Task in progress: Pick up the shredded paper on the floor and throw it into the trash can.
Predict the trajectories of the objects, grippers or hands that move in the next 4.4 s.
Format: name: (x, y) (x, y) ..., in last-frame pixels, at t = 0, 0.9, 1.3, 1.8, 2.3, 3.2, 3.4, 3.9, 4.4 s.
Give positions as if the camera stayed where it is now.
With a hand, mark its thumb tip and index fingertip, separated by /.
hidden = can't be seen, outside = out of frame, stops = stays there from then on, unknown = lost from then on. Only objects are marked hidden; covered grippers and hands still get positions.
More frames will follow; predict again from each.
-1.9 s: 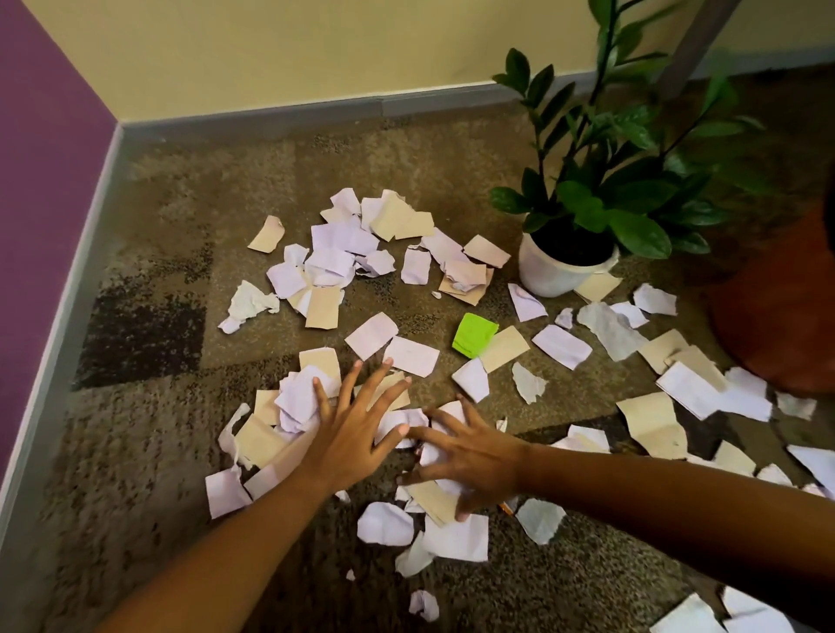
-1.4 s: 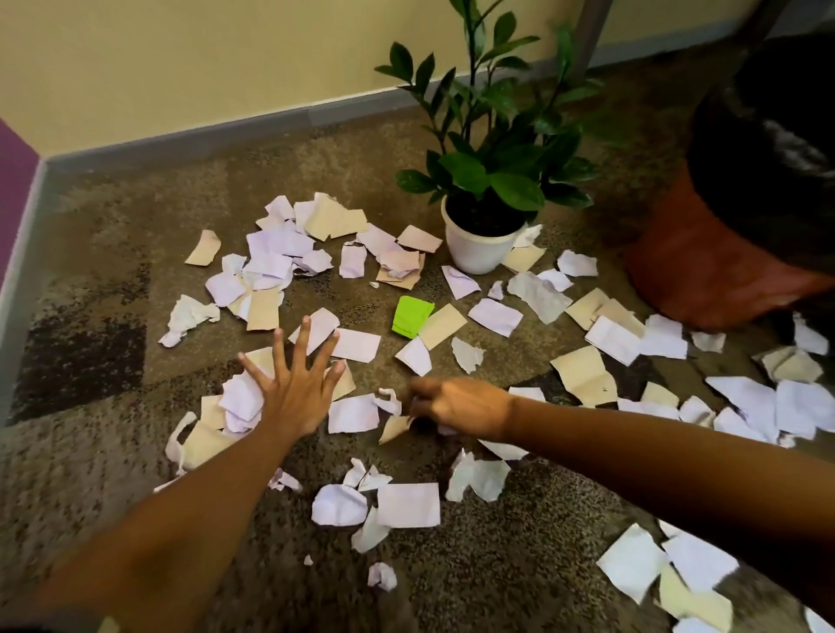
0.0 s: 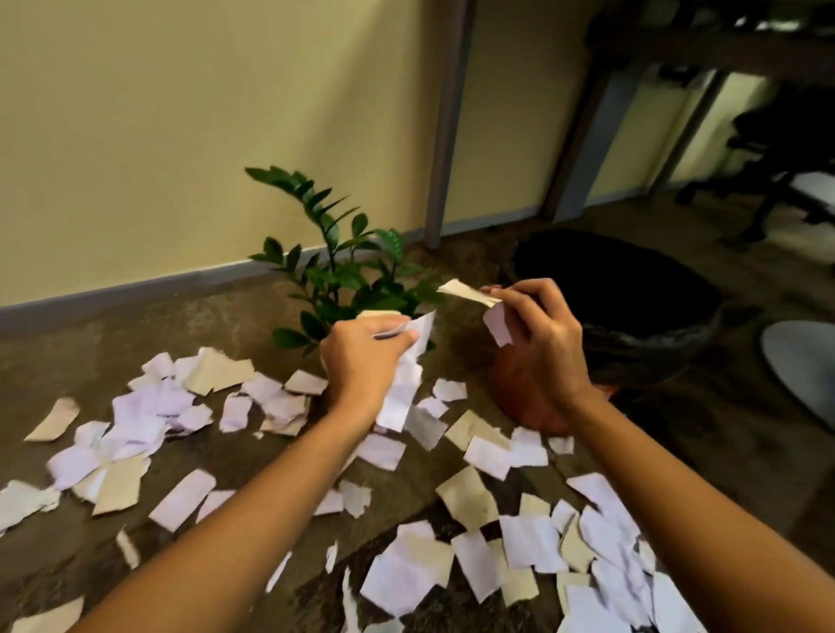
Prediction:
bunch of white and beige paper scraps: (406, 569) (406, 569) (406, 569) (406, 569) (417, 565) (418, 573) (417, 572) (426, 546) (540, 278)
bunch of white and beige paper scraps: (548, 539) (548, 539) (548, 539) (548, 539) (543, 545) (539, 588) (534, 573) (511, 453) (616, 251)
left hand: (420, 327)/(408, 317) (585, 263)/(597, 243) (493, 387)/(496, 354) (476, 600)/(457, 494) (458, 600)/(437, 508) (429, 600)/(406, 557) (425, 589)/(400, 557) (425, 536)/(411, 519) (534, 267)/(524, 252)
right hand: (514, 304)/(512, 284) (626, 302)/(621, 282) (523, 381)/(521, 382) (534, 525)/(559, 474) (532, 606)/(511, 514) (565, 585)/(543, 578) (562, 557)/(544, 562) (530, 449)/(528, 450) (621, 261)/(644, 268)

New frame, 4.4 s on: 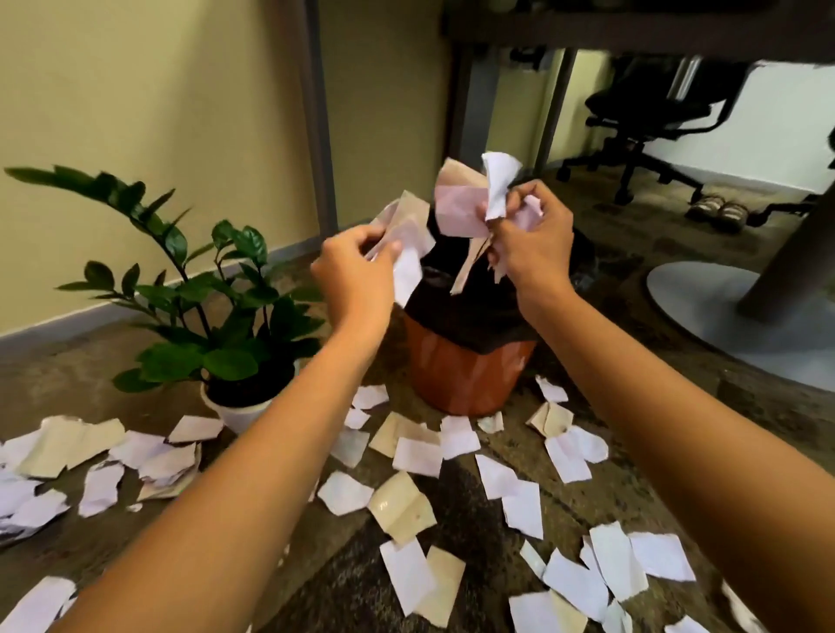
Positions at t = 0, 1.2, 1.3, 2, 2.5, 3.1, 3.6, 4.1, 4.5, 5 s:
small bunch of white paper scraps: hidden hidden hidden (280, 486) (290, 509) (278, 588) (288, 577) (319, 548) (380, 434) (449, 215)
bunch of beige paper scraps: (402, 506) (402, 506) (402, 506) (392, 506) (399, 527) (420, 590) (421, 593) (429, 627) (441, 430) (498, 235)
left hand: (402, 235)/(391, 222) (360, 418)/(359, 408) (359, 441)/(348, 422) (358, 548)/(360, 453) (358, 530)/(356, 494) (296, 585)/(298, 567) (298, 580)/(293, 566) (329, 547)/(319, 549) (386, 425)/(374, 427) (451, 203)/(443, 200)
right hand: (490, 214)/(509, 215) (419, 417)/(412, 401) (417, 431)/(413, 408) (374, 532)/(356, 465) (397, 563)/(380, 534) (414, 598)/(390, 564) outside/(384, 578) outside/(410, 617) (434, 453)/(422, 430) (492, 251)/(497, 225)

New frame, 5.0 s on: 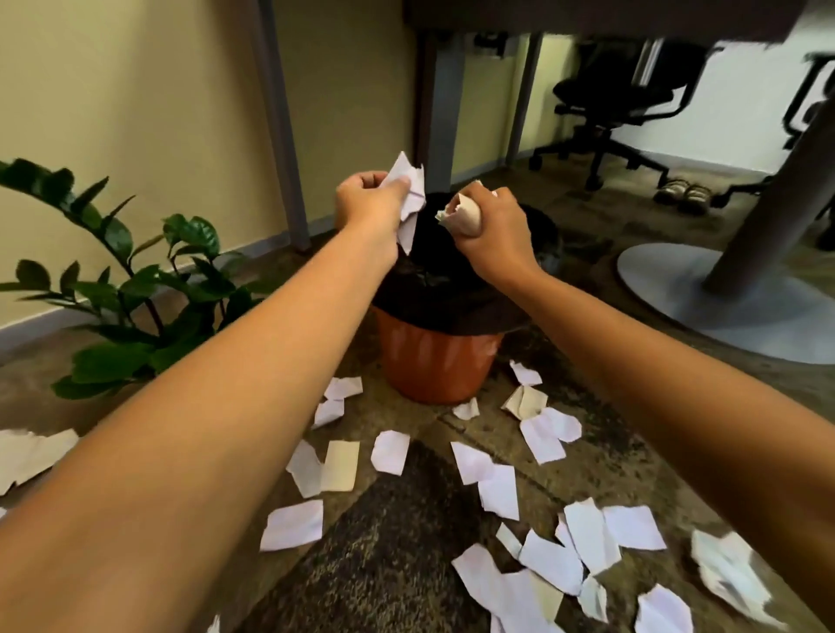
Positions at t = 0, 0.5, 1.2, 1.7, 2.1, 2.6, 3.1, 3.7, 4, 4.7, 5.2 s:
small bunch of white and beige paper scraps: (317, 480) (317, 480) (317, 480) (323, 468) (330, 468) (332, 465) (329, 463) (326, 490) (317, 509) (329, 522) (381, 497)
bunch of white and beige paper scraps: (540, 420) (540, 420) (540, 420) (540, 420) (534, 421) (495, 433) (503, 420) (463, 488) (463, 514) (506, 615) (508, 586)
left hand: (407, 183)/(398, 179) (423, 217)/(449, 193) (346, 482)/(340, 445) (384, 487)/(370, 449) (379, 479)/(369, 442) (368, 480)/(365, 447) (353, 479)/(365, 444) (356, 520)/(359, 470) (333, 561)/(341, 495) (327, 533)/(333, 509) (394, 497)/(382, 487)
right hand: (454, 232)/(458, 206) (481, 253)/(458, 218) (461, 443)/(477, 404) (465, 425)/(479, 427) (510, 402)/(546, 384) (485, 401)/(501, 391) (503, 394)/(507, 375) (402, 449)/(410, 415) (389, 532)/(391, 489) outside/(435, 577) (463, 541)/(475, 545)

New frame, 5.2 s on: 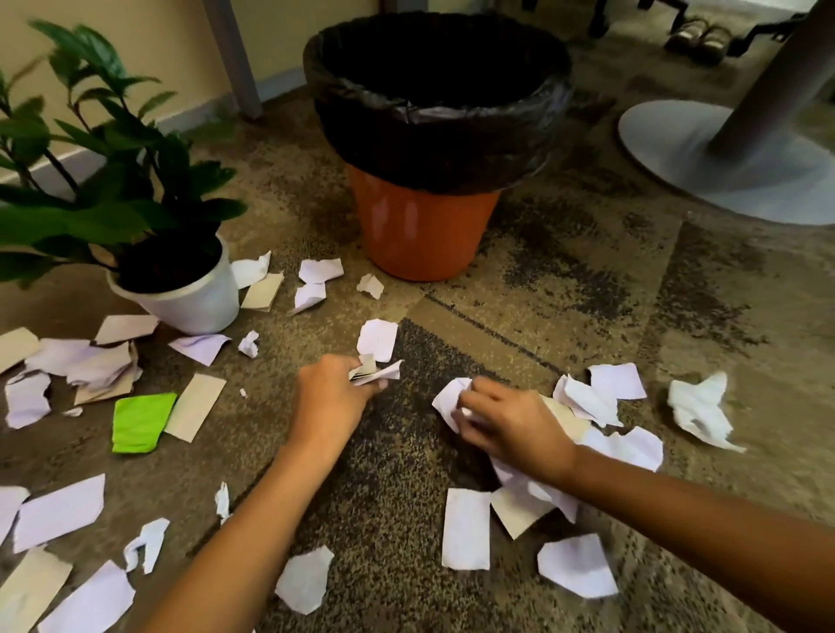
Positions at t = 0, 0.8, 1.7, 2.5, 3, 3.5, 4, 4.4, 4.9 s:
small bunch of white and beige paper scraps: (373, 371) outside hidden hidden hidden hidden hidden hidden hidden
bunch of white and beige paper scraps: (502, 437) outside hidden hidden hidden hidden hidden hidden hidden
small bunch of white and beige paper scraps: hidden hidden (515, 463) (515, 463) (515, 463) (513, 469) (493, 481) (508, 520) (499, 513)
bunch of crumpled tissue and paper scraps: hidden hidden (592, 416) (602, 417) (544, 437) (574, 445) (544, 442) (539, 465) (542, 490)
rounded white paper scrap: (377, 339) (377, 339) hidden (381, 341) (510, 376) (510, 376) (509, 376) (433, 382) (433, 382)
left hand: (386, 370)/(373, 362) outside/(404, 21) (415, 249)/(402, 223) (417, 363)/(360, 321) (490, 429)/(461, 366) (519, 496)/(507, 423) (489, 464)/(478, 438) (517, 582)/(522, 463) (488, 550)/(539, 496)
right hand: (458, 404)/(469, 406) outside (499, 205)/(489, 193) (614, 380)/(634, 380) (555, 396)/(565, 377) (619, 429)/(609, 407) (491, 402)/(497, 360) (528, 536)/(507, 437) (541, 533)/(515, 478)

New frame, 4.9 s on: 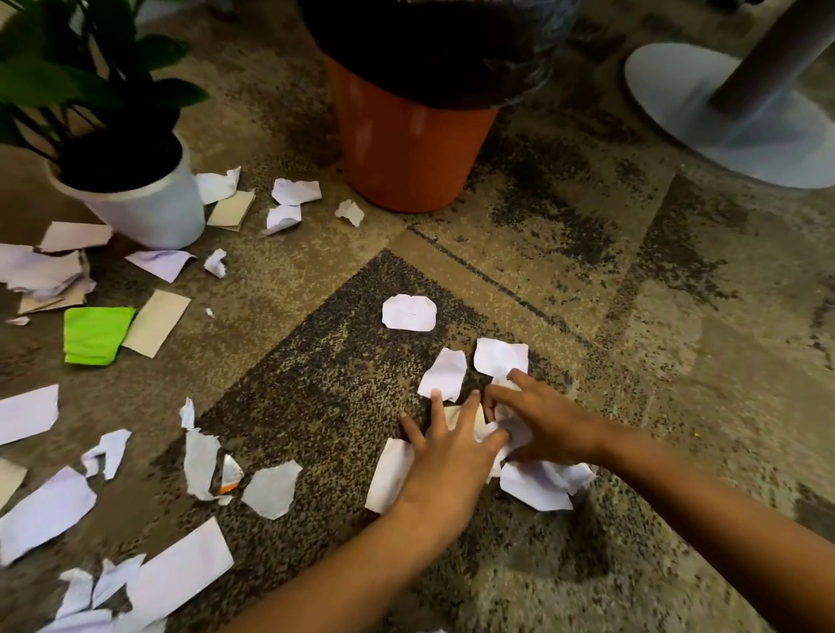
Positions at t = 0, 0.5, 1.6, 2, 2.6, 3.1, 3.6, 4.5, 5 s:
small bunch of white and beige paper scraps: (467, 424) (442, 394) (444, 430) (486, 129) outside hidden hidden hidden hidden
bunch of crumpled tissue and paper scraps: (509, 418) (523, 380) (510, 414) (593, 70) outside hidden hidden hidden hidden
bunch of white and beige paper scraps: (258, 202) (258, 202) (258, 202) (258, 202) (258, 202) (258, 202) (258, 202) (244, 218) (280, 279)
left hand: (452, 468)/(506, 422) (436, 374)/(443, 354) (429, 429)/(436, 418) (471, 158)/(472, 143) outside outside (245, 279)/(222, 241) (197, 274)/(192, 264) (222, 323)/(232, 303)
right hand: (503, 456)/(484, 406) (499, 381)/(513, 340) (489, 411)/(470, 367) (525, 108)/(553, 41) outside outside (303, 231)/(293, 184) (217, 226)/(202, 194) (272, 288)/(256, 258)

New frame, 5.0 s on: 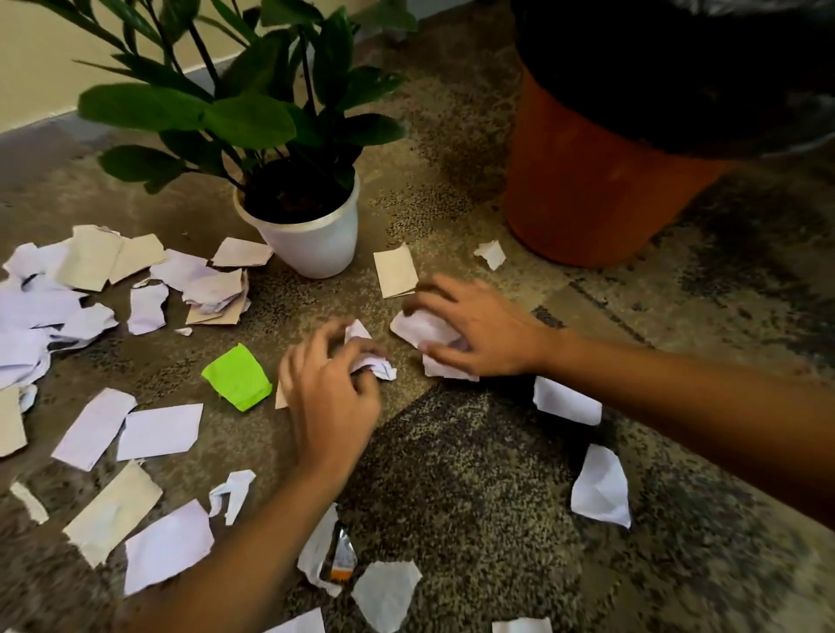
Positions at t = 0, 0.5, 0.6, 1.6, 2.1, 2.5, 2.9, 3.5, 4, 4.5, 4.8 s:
green note with paper scraps: (237, 377) (282, 355) (295, 368) (362, 384) (367, 397) (396, 337) (444, 238) outside hidden hidden hidden
bunch of white and beige paper scraps: (428, 333) (430, 321) (422, 321) (433, 401) (423, 418) (446, 412) (594, 199) outside hidden hidden hidden
rounded white paper scrap: (568, 401) (568, 401) (568, 401) (568, 401) (568, 401) (568, 401) (568, 401) (568, 401) (568, 401) (556, 394) (552, 425)
left hand: (360, 371)/(373, 350) (372, 367)/(325, 324) (405, 381)/(358, 318) (407, 392)/(386, 320) (397, 400)/(383, 354) (369, 348)/(378, 340) (451, 187)/(451, 194) outside (617, 65)/(653, 35) (498, 450)/(452, 380) (495, 508)/(470, 411)
right hand: (418, 342)/(406, 304) (416, 257)/(416, 231) (386, 270)/(378, 247) (419, 398)/(412, 353) (415, 429)/(419, 390) (471, 414)/(476, 409) (629, 217)/(655, 218) outside (764, 124)/(730, 118) (553, 488)/(514, 401) (588, 546)/(515, 465)

